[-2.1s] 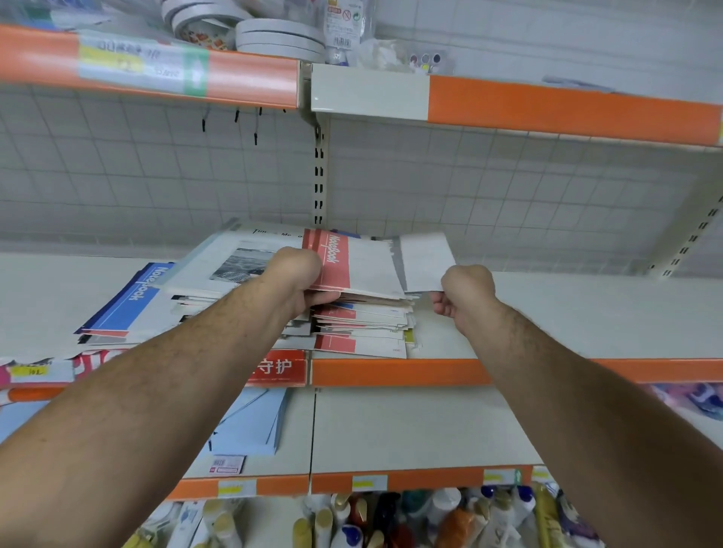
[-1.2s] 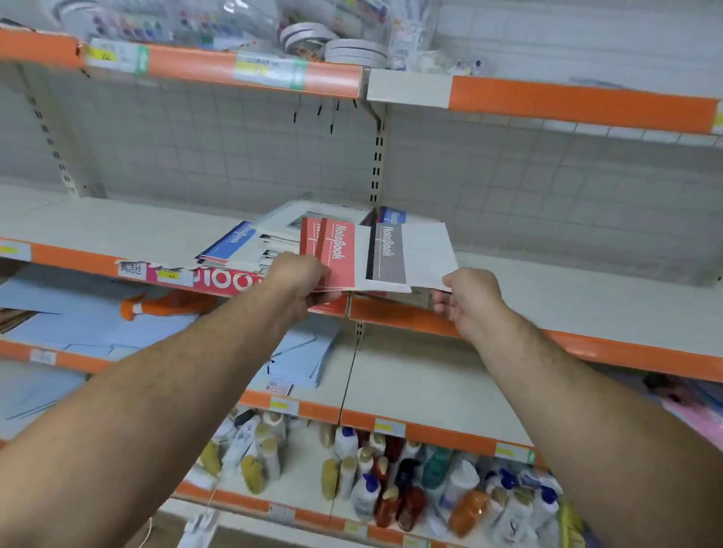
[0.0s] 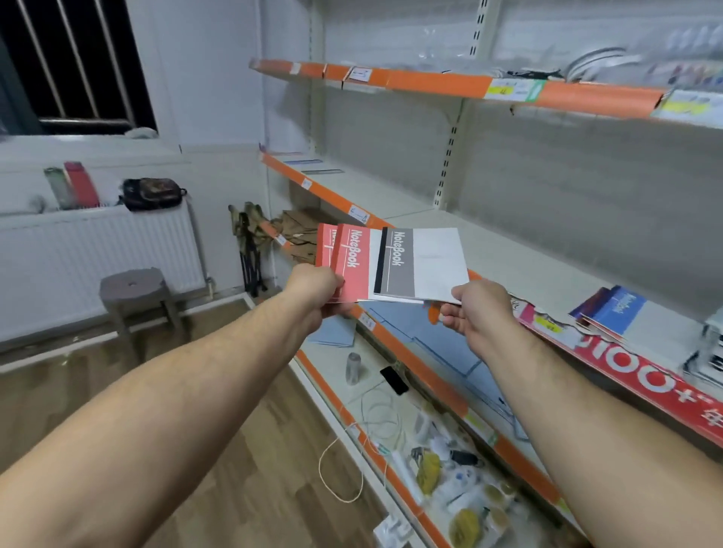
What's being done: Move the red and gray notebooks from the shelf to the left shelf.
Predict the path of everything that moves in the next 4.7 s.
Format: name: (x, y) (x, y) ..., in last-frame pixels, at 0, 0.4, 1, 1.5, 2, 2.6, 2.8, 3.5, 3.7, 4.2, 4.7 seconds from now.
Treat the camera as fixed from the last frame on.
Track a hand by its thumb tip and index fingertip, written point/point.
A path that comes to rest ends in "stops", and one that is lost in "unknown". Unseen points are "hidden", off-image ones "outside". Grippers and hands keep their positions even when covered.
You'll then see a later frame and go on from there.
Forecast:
red and white notebooks: (361, 263) (309, 236) (283, 185) (260, 163) (257, 149) (281, 143) (291, 151) (297, 162) stops
gray and white notebook: (420, 264) (348, 230) (311, 173) (279, 155) (274, 141) (292, 133) (297, 137) (299, 142) (300, 144) (318, 154) (319, 167)
left hand: (337, 281)/(336, 275) (287, 247)/(288, 242) (267, 189)/(264, 192) (244, 165)/(244, 164) (242, 149)/(244, 147) (265, 138)/(267, 141) (273, 140)/(275, 145) (278, 151)/(278, 153) (279, 152)/(279, 150) (301, 149)/(306, 150) (310, 156)/(316, 156)
right hand: (458, 297)/(448, 289) (376, 250)/(368, 247) (334, 188)/(327, 182) (297, 168)/(292, 164) (287, 151)/(283, 148) (302, 142)/(297, 142) (305, 145)/(301, 144) (300, 151)/(299, 150) (300, 152)/(300, 151) (317, 163)/(318, 163) (319, 176)/(320, 175)

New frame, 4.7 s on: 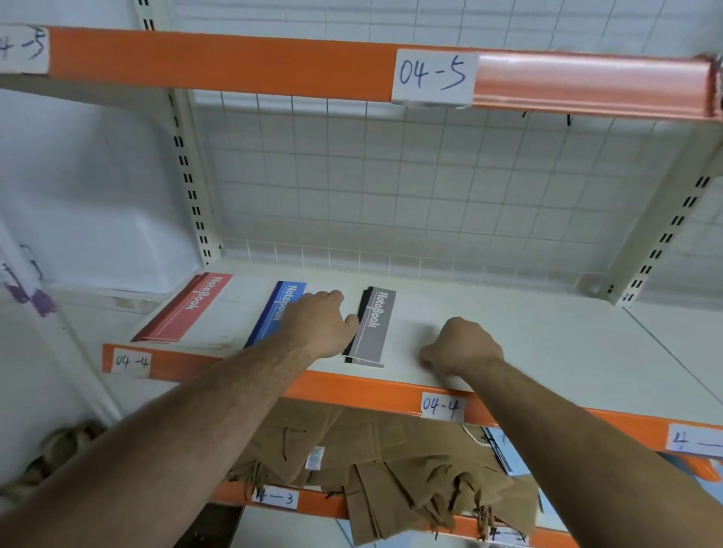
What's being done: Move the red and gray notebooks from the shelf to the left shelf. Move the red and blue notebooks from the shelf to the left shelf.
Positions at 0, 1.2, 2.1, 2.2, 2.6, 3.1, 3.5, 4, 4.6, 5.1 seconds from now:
left hand: (352, 311)/(338, 295) outside outside outside outside outside outside outside outside outside
right hand: (428, 354)/(440, 356) outside outside unknown

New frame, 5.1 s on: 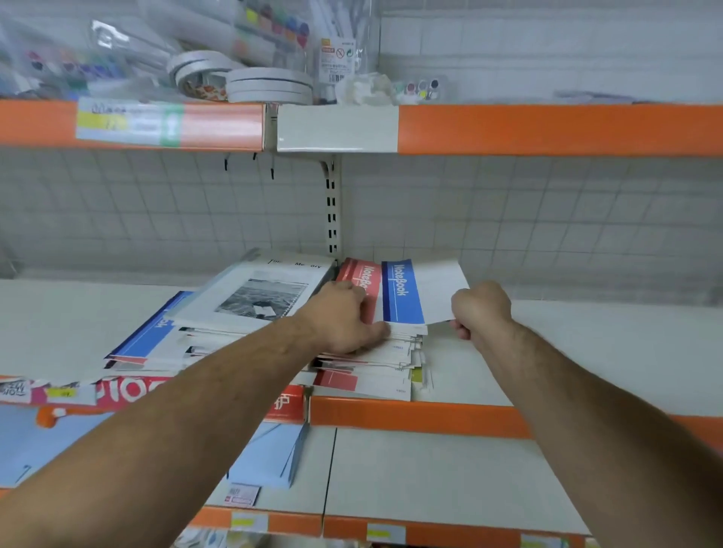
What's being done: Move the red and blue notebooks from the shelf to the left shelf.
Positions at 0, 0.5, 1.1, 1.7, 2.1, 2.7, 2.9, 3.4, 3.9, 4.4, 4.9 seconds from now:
blue and white notebook: (426, 292) (421, 292) (432, 293) (438, 296) (445, 312) (380, 314) (326, 331) (106, 380) outside outside outside
red and white notebooks: (373, 290) (373, 290) (381, 296) (386, 303) (382, 311) (311, 330) (245, 359) outside outside outside outside
left hand: (391, 324)/(365, 301) (382, 336)/(357, 294) (369, 338)/(362, 311) (372, 280)/(370, 289) (371, 315)/(380, 311) (292, 354)/(301, 342) (207, 408)/(220, 385) outside outside outside outside
right hand: (464, 304)/(454, 306) (427, 310)/(436, 305) (446, 308)/(449, 306) (459, 319)/(462, 314) (468, 342)/(471, 337) (409, 343)/(406, 342) (361, 364)/(353, 364) (138, 422)/(120, 426) outside outside outside

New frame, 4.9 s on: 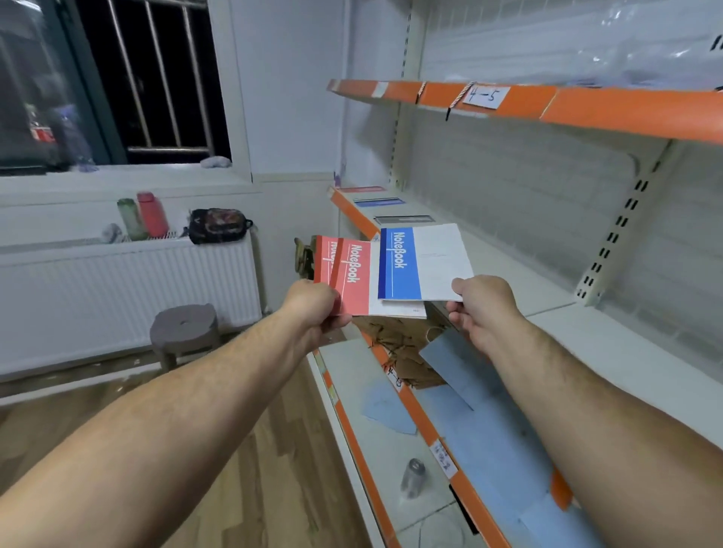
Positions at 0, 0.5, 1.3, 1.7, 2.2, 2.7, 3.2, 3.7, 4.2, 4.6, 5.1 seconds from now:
blue and white notebook: (425, 263) (357, 219) (360, 176) (377, 174) (381, 175) (380, 180) (388, 187) (407, 203) (394, 195) (383, 198) (378, 201)
red and white notebooks: (367, 278) (317, 223) (333, 180) (357, 180) (368, 195) (369, 198) (366, 193) stops
left hand: (334, 289)/(336, 288) (292, 220)/(289, 223) (313, 180)/(317, 178) (336, 176)/(338, 176) (351, 180)/(353, 183) (353, 185)/(348, 184) (370, 182)/(378, 180) (383, 195)/(393, 191) (371, 186)/(374, 188) (370, 180)/(376, 180) (374, 185)/(372, 188)
right hand: (456, 287)/(451, 284) (371, 229)/(368, 227) (367, 182)/(364, 179) (381, 181)/(378, 179) (381, 184)/(378, 180) (380, 186)/(378, 184) (387, 197)/(385, 194) (407, 214)/(404, 212) (395, 206)/(390, 203) (384, 206)/(380, 204) (376, 206)/(380, 210)

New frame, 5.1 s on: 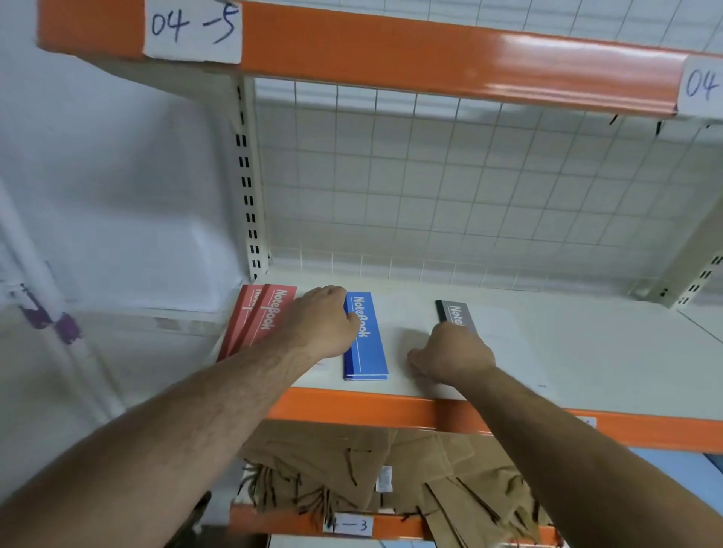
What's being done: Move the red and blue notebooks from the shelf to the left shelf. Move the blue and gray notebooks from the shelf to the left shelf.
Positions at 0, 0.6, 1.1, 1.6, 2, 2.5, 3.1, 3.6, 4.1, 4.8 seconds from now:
left hand: (352, 309)/(340, 313) (361, 311)/(349, 304) (485, 328)/(480, 298) outside/(722, 369) outside outside outside outside outside outside
right hand: (416, 351)/(430, 354) (412, 349)/(437, 354) (513, 356)/(540, 338) outside outside outside outside outside outside outside

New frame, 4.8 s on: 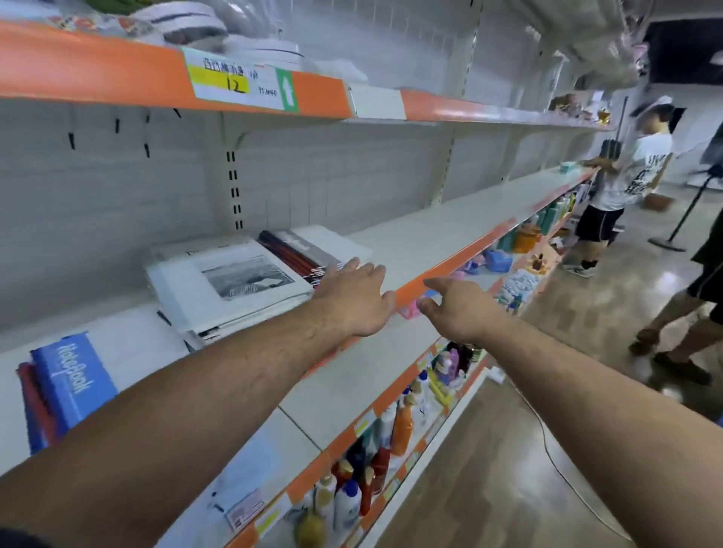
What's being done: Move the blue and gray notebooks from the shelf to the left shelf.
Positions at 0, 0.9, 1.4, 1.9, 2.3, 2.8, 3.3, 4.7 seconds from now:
gray and white notebook: (322, 249) (322, 249) (331, 243) (338, 240) (364, 230) (368, 229) (350, 269) hidden
blue and white notebook: hidden (347, 264) (333, 250) (334, 246) (351, 235) (354, 235) (352, 290) hidden
left hand: (388, 290)/(376, 273) (356, 271)/(340, 267) (349, 270)/(326, 265) (354, 271)/(334, 272) (344, 244)/(344, 250) (353, 255)/(356, 252) (352, 320)/(347, 304) unknown
right hand: (419, 296)/(427, 276) (352, 249)/(368, 251) (376, 238)/(374, 240) (374, 244)/(372, 244) (399, 241)/(397, 238) (405, 243)/(401, 247) (405, 276)/(398, 276) unknown

